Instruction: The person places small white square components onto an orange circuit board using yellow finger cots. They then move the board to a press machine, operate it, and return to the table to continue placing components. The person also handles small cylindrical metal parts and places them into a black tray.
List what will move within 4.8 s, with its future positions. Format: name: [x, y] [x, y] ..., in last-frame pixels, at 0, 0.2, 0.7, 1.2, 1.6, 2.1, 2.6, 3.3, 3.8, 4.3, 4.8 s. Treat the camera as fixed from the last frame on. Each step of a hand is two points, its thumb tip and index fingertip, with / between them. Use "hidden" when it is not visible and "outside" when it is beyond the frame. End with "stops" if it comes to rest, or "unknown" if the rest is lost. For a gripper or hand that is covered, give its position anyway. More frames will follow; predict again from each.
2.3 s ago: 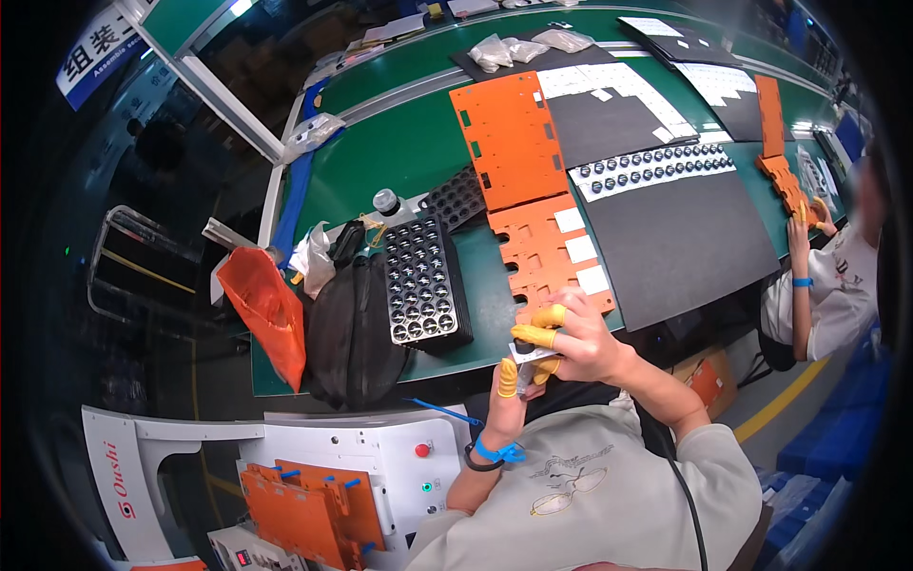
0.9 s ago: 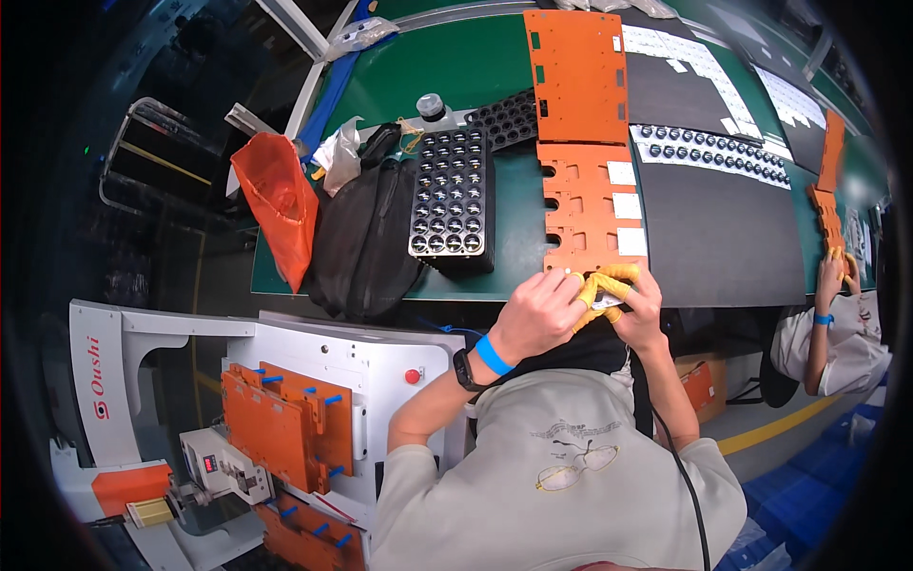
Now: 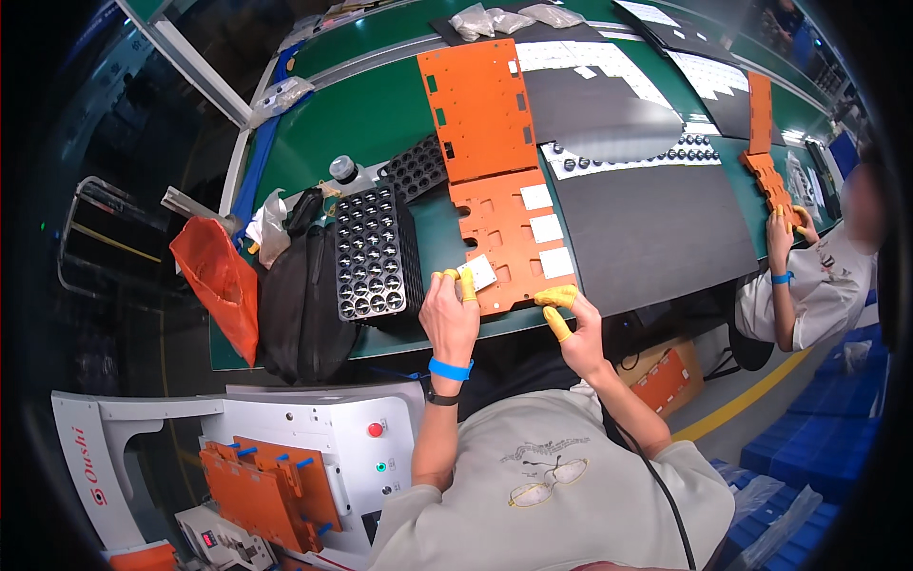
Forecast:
black perforated plastic tray: [369, 253] [369, 253] [369, 253] [369, 253] [369, 253] [369, 253] [369, 253] [369, 253] [362, 271] [335, 123] [363, 143]
left hand: [466, 275]/[457, 279] [466, 275]/[458, 278] [469, 283]/[463, 284] [471, 281]/[465, 284] [469, 279]/[463, 282] [472, 281]/[463, 283] [476, 333]/[464, 334] [483, 364]/[496, 363] [490, 359]/[504, 363] [495, 352]/[511, 352] [489, 354]/[502, 349]
right hand: [546, 312]/[541, 298] [546, 312]/[542, 298] [537, 319]/[532, 308] [499, 323]/[493, 290] [494, 334]/[490, 300] [499, 321]/[493, 295] [468, 290]/[478, 277] [326, 266]/[353, 197] [327, 253]/[356, 187] [332, 160]/[373, 78] [403, 155]/[353, 115]

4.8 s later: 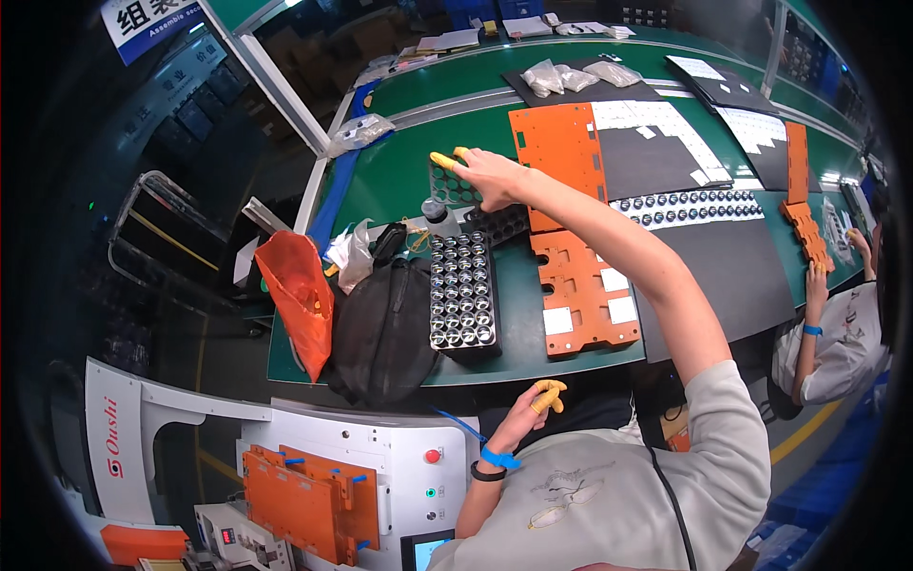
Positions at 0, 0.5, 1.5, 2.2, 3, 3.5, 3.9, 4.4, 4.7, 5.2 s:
black perforated plastic tray: [456, 186] [498, 217] stops
white square circuit board: hidden hidden hidden [560, 389] [554, 379] [559, 372] [584, 351] [565, 303] [553, 282] [551, 286]
white square circuit board: hidden hidden hidden [523, 402] [518, 401] [520, 391] [545, 370] hidden hidden hidden
small black cylindrical part: hidden hidden hidden [547, 362] [552, 380] [553, 368] [576, 347] hidden hidden hidden
left hand: [553, 391]/[564, 388] [560, 391]/[571, 388] [570, 394]/[574, 389] [550, 406]/[538, 366] [563, 397]/[537, 360] [557, 380]/[546, 354] [577, 358]/[570, 336] [555, 306]/[543, 305] [542, 286]/[530, 289] [539, 287]/[526, 290]
right hand: [489, 201]/[446, 158] [520, 215]/[475, 179] [485, 343]/[507, 325] [555, 375]/[547, 354] [561, 393]/[557, 369] [564, 386]/[559, 356] [578, 359]/[581, 334] [590, 332]/[602, 293] [593, 330]/[608, 295] [599, 328]/[606, 300]

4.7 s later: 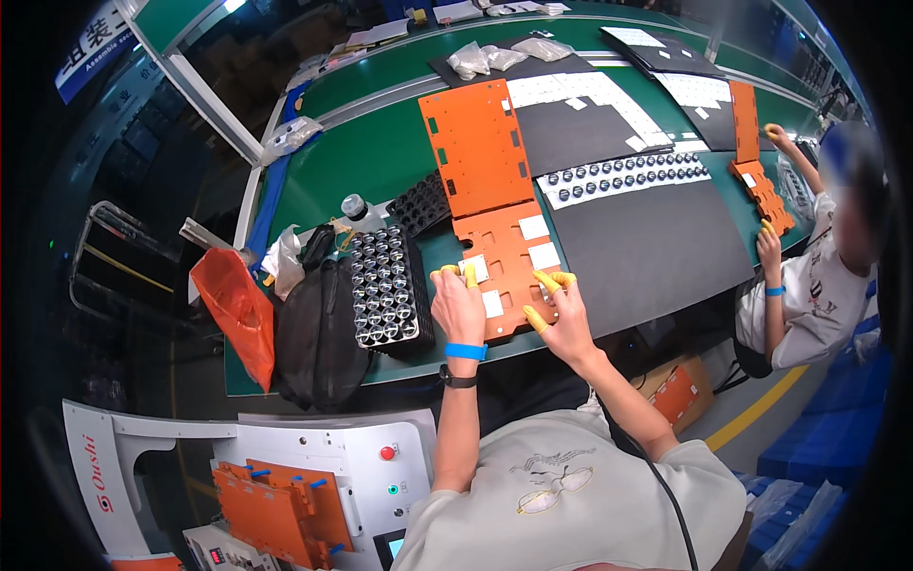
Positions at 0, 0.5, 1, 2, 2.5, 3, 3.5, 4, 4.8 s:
white square circuit board: hidden hidden hidden hidden hidden hidden [463, 382] [476, 389] [483, 386]
small black cylindrical part: hidden hidden hidden hidden hidden hidden [469, 332] [488, 382] [495, 379]
left hand: [469, 273]/[458, 277] [469, 274]/[457, 279] [473, 276]/[462, 281] [482, 326]/[470, 306] [465, 364]/[451, 342] [482, 397]/[468, 367] [471, 389]/[454, 341] [507, 413]/[471, 354] [492, 407]/[484, 342]
right hand: [528, 312]/[538, 275] [533, 309]/[537, 280] [536, 307]/[536, 286] [488, 308]/[481, 287] [473, 287]/[476, 279] [408, 324]/[419, 304] [472, 344]/[479, 323] [497, 395]/[485, 370] [495, 394]/[489, 363]

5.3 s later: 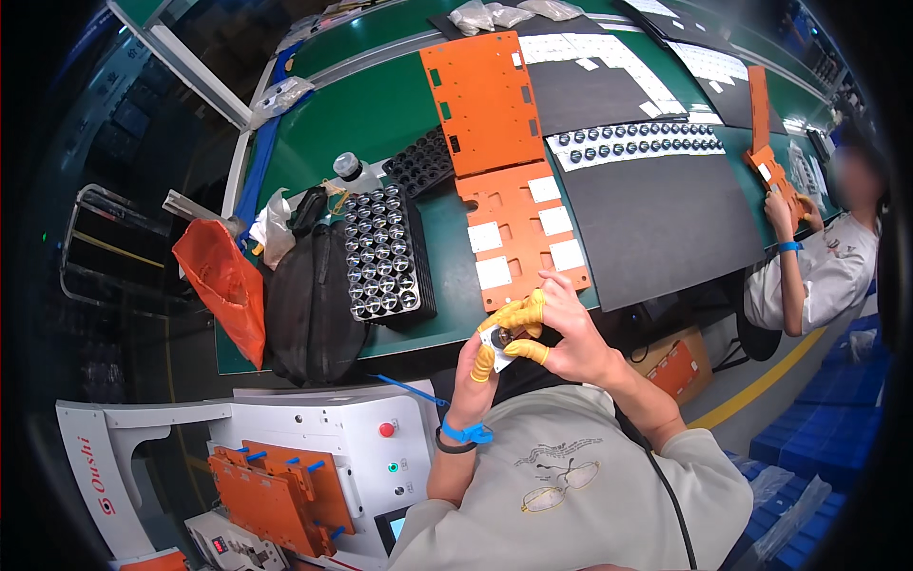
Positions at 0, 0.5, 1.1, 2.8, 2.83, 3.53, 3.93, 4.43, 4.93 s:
white square circuit board: [498, 347] [512, 334] [558, 325] [473, 204] stops
small black cylindrical part: [502, 337] [505, 323] [548, 319] hidden hidden hidden hidden hidden hidden
left hand: [485, 345]/[509, 306] [488, 325]/[515, 301] [555, 335]/[550, 301] [468, 200]/[450, 215] [468, 201]/[451, 215] [467, 203]/[457, 218] [465, 210]/[460, 218] [468, 206]/[457, 208] [469, 207]/[457, 209]
right hand: [509, 351]/[506, 323] [520, 356]/[513, 313] [550, 330]/[550, 304] [543, 303]/[558, 256] [543, 304]/[558, 256] [546, 301]/[561, 256] [546, 268]/[568, 215] [488, 94]/[505, 51] [468, 78]/[479, 34]

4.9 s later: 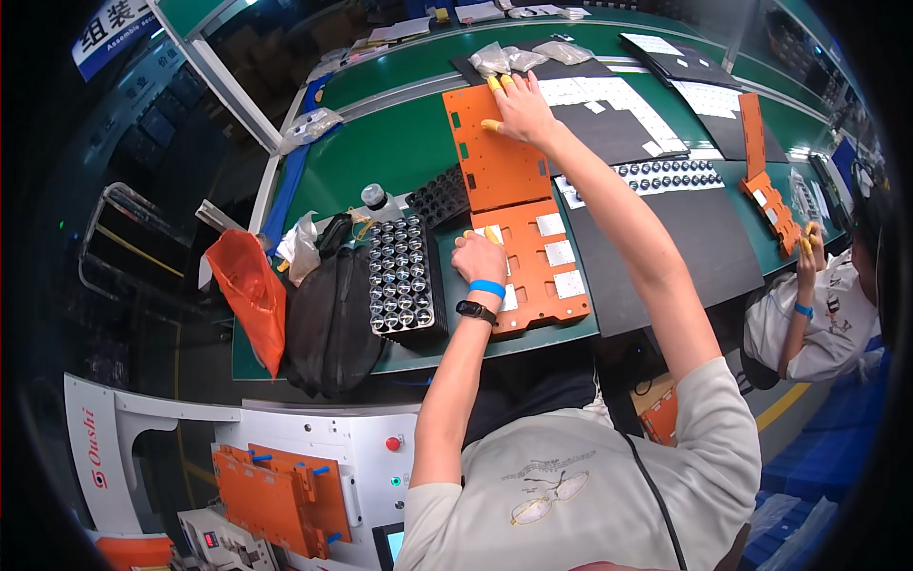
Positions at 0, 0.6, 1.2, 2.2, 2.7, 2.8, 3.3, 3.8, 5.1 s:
orange hinged fixture: [519, 240] [522, 243] [522, 239] [524, 260] [524, 260] [524, 260] [524, 260] [521, 262] [577, 259]
left hand: [483, 241]/[471, 242] [481, 235]/[468, 236] [528, 284]/[508, 279] [567, 394]/[564, 372] [565, 392]/[565, 373] [564, 389]/[565, 371] [522, 351]/[510, 332] [507, 332]/[492, 319] [571, 411]/[535, 367]
right hand: [485, 121]/[496, 79] [476, 124]/[499, 76] [509, 148]/[521, 121] [538, 329]/[525, 281] [539, 324]/[526, 281] [540, 324]/[526, 281] [544, 321]/[527, 280] [554, 294]/[576, 247] [661, 251]/[637, 233]

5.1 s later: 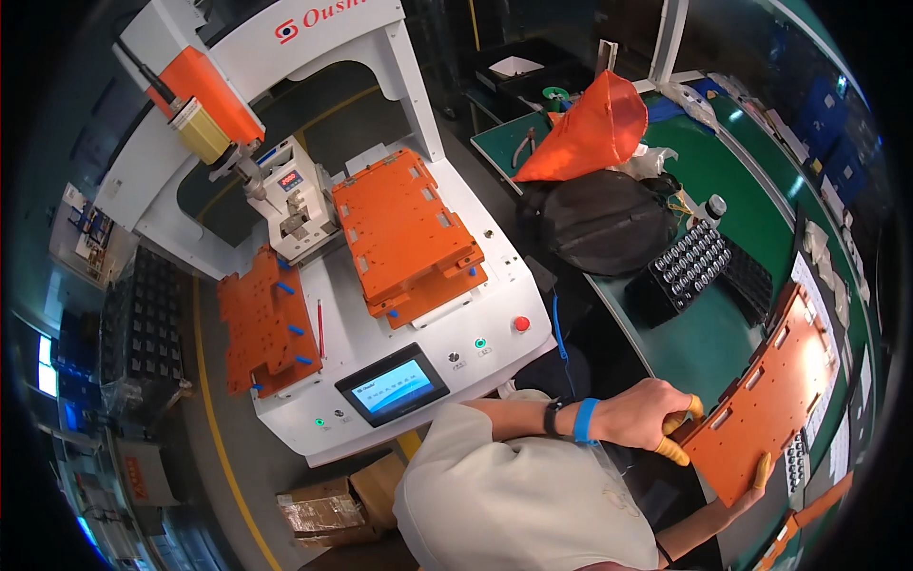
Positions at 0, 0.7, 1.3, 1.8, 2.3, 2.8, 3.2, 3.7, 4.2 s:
orange hinged fixture: [763, 400] [240, 423] [226, 333] [219, 317] [225, 312] stops
orange hinged fixture: [404, 228] [404, 228] [404, 228] [404, 228] [404, 228] [404, 228] [404, 228] [399, 221] [403, 247]
left hand: [677, 463]/[696, 415] [261, 497]/[235, 488] [272, 372]/[225, 392] [260, 361]/[225, 381] [268, 352]/[228, 380] [326, 405]/[308, 414] [342, 403]/[324, 414] [342, 398]/[332, 410] [368, 339]/[387, 298]
right hand: [767, 460]/[770, 436] [283, 398]/[279, 391] [254, 326]/[253, 331] [242, 315]/[248, 322] [265, 305]/[275, 285] [428, 282]/[398, 235] [428, 263]/[402, 229] [426, 258]/[417, 244] [421, 321]/[419, 304]

